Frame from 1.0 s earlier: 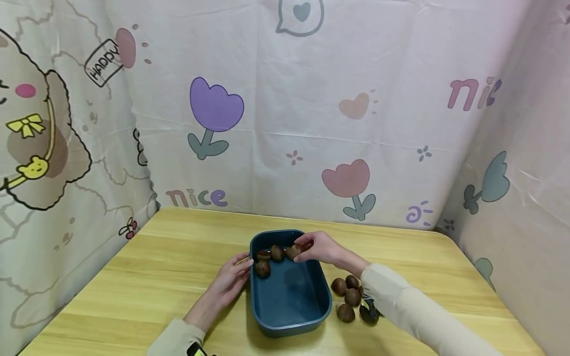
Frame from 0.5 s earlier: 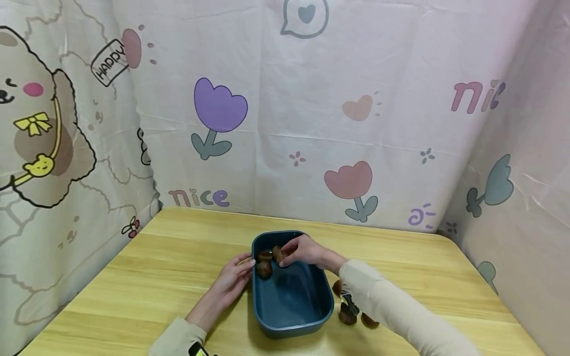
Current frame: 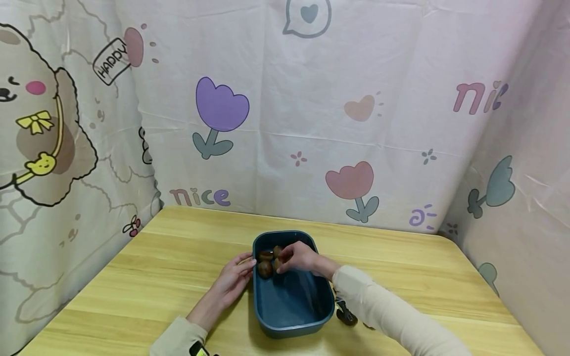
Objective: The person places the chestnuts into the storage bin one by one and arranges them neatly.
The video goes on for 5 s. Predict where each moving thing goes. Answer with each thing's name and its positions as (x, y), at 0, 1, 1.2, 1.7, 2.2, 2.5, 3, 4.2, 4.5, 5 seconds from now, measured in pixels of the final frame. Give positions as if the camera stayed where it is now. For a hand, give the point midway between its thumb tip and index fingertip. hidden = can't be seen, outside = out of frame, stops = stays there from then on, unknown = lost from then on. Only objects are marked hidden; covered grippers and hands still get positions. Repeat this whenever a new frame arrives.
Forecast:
brown chestnut: (355, 284) (355, 284) (355, 284) (355, 284) (355, 284) (355, 284) (354, 282) (354, 276) (349, 266) (335, 253)
right hand: (272, 268) (274, 263) (277, 251) (302, 246) (332, 262) (345, 272) (350, 283) (348, 280) (343, 270) (329, 257)

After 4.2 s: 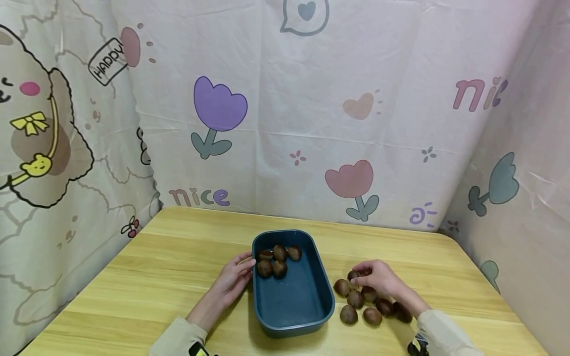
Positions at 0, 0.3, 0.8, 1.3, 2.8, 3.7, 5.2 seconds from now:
brown chestnut: (354, 276) (349, 266) (334, 253) (313, 251) (290, 262) (294, 265) (294, 265)
right hand: (348, 280) (343, 270) (329, 257) (306, 255) (284, 263) (304, 244) (334, 290)

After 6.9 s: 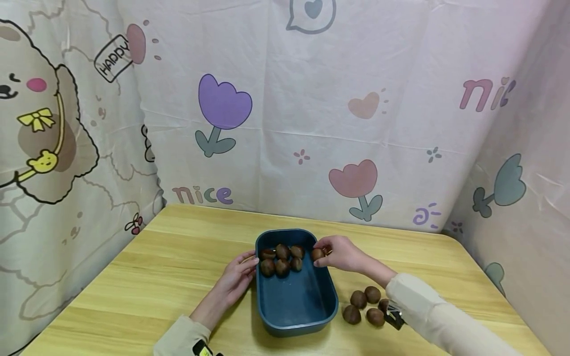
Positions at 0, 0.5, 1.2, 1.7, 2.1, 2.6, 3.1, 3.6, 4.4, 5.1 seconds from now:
brown chestnut: (318, 254) (294, 262) (269, 276) (269, 282) stops
right hand: (309, 259) (285, 265) (259, 280) (262, 282) (269, 270) (302, 248) (339, 266) (361, 288) (365, 298) (362, 290)

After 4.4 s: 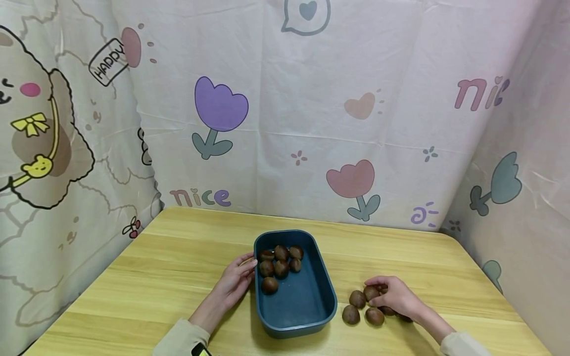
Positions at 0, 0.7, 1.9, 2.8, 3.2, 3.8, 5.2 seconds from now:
brown chestnut: (371, 293) (369, 286) (320, 257) (288, 274) (284, 285) stops
right hand: (363, 298) (361, 290) (311, 262) (279, 279) (279, 287) (286, 276) (353, 294)

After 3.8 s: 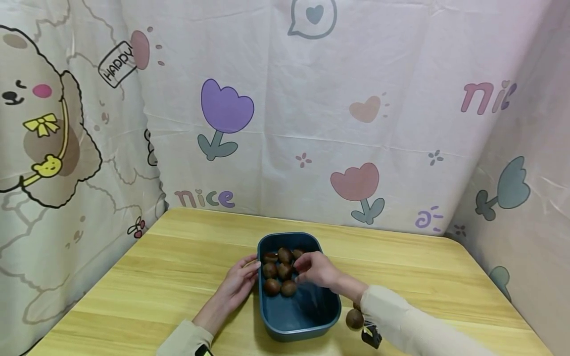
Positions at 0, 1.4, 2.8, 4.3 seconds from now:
brown chestnut: (361, 303) (361, 303) (360, 298) (334, 271)
right hand: (291, 278) (357, 297) (353, 303) (328, 275)

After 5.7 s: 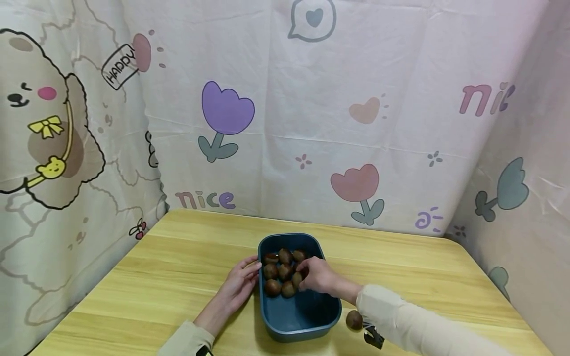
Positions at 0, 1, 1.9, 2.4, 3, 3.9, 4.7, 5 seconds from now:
brown chestnut: (409, 317) (409, 317) (409, 317) (410, 316) (410, 308) (361, 275) (318, 273) (294, 282)
right hand: (293, 285) (306, 246) (391, 300) (404, 320) (407, 316) (355, 278) (307, 280) (284, 288)

